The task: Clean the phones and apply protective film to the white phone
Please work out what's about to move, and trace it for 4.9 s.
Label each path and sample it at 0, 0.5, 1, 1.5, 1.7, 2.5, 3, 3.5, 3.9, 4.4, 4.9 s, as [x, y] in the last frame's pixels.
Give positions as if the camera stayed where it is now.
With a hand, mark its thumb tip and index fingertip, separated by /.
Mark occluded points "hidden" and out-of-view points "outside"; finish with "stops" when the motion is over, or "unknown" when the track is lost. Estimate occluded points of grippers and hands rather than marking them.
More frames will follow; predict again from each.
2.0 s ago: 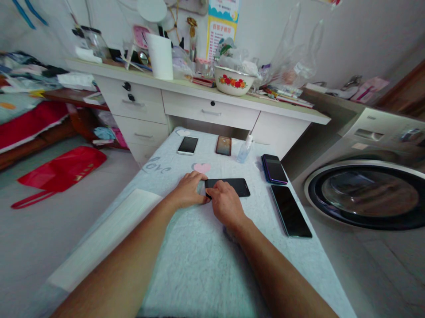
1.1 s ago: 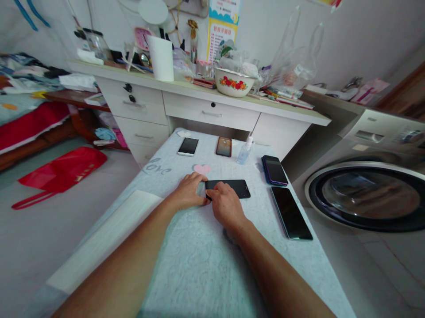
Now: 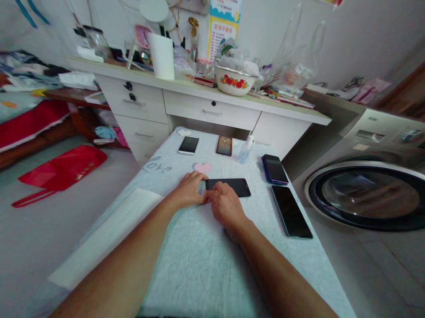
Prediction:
right hand: [212, 197]/[207, 200] [215, 194]/[207, 194] [215, 195]/[208, 196] [217, 195]/[210, 197] [215, 197]/[208, 200] [217, 194]/[211, 195] [214, 194]/[209, 194] [213, 190]/[208, 187] [211, 191]/[206, 186] stops

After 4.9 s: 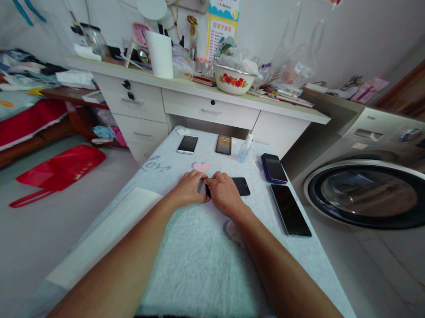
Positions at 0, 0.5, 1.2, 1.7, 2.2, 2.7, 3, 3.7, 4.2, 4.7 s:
right hand: [210, 186]/[206, 183] [211, 186]/[208, 184] [214, 184]/[213, 185] [218, 186]/[217, 188] [217, 194]/[214, 198] [213, 192]/[213, 194] [207, 195]/[208, 193] [205, 199]/[204, 198] stops

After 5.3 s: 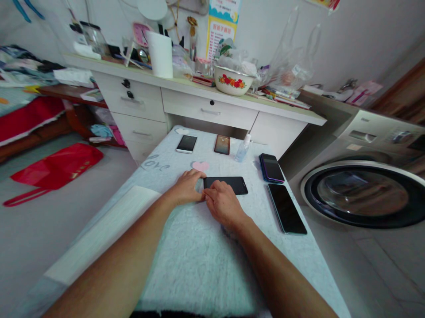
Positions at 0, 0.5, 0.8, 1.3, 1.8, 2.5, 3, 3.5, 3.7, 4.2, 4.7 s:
small orange cleaning cloth: [206, 193] [207, 192] [206, 192] [207, 192] [207, 192] [208, 192] [215, 190] stops
right hand: [207, 197]/[204, 197] [210, 195]/[207, 197] [209, 195]/[209, 197] [208, 196]/[208, 197] [209, 197]/[208, 197] [208, 198]/[207, 196] [216, 191]/[213, 191] [214, 190]/[213, 191] [210, 192]/[210, 193] [212, 191]/[211, 190] [213, 191]/[212, 188]

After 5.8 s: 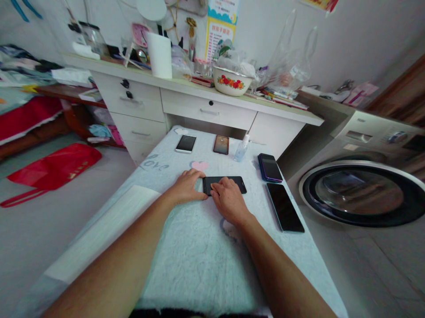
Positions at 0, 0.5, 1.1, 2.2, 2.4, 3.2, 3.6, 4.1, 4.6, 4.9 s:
small orange cleaning cloth: [212, 187] [212, 187] [213, 187] [218, 186] [220, 185] [210, 188] [211, 188] [212, 187] [222, 184] [218, 185]
right hand: [212, 191]/[211, 187] [212, 191]/[211, 188] [212, 193]/[211, 188] [220, 186]/[217, 187] [223, 186]/[219, 188] [214, 192]/[209, 191] [215, 191]/[209, 190] [215, 189]/[210, 188] [225, 185]/[221, 186] [221, 185]/[218, 188]

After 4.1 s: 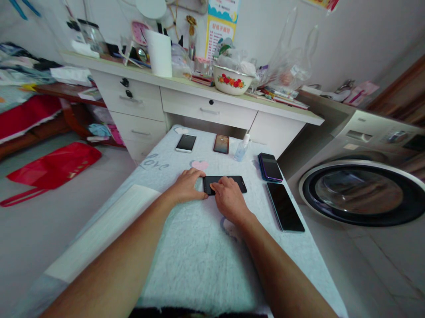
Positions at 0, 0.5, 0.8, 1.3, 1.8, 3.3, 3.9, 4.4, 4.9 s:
small orange cleaning cloth: [212, 186] [222, 184] [218, 184] [210, 188] [210, 193] [217, 194] [217, 195] [232, 193] [231, 193]
right hand: [216, 189]/[210, 187] [225, 184]/[221, 185] [222, 184]/[219, 187] [215, 192]/[209, 191] [215, 195]/[209, 196] [219, 194]/[214, 195] [220, 194]/[213, 195] [236, 192]/[230, 196] [235, 190]/[229, 195]

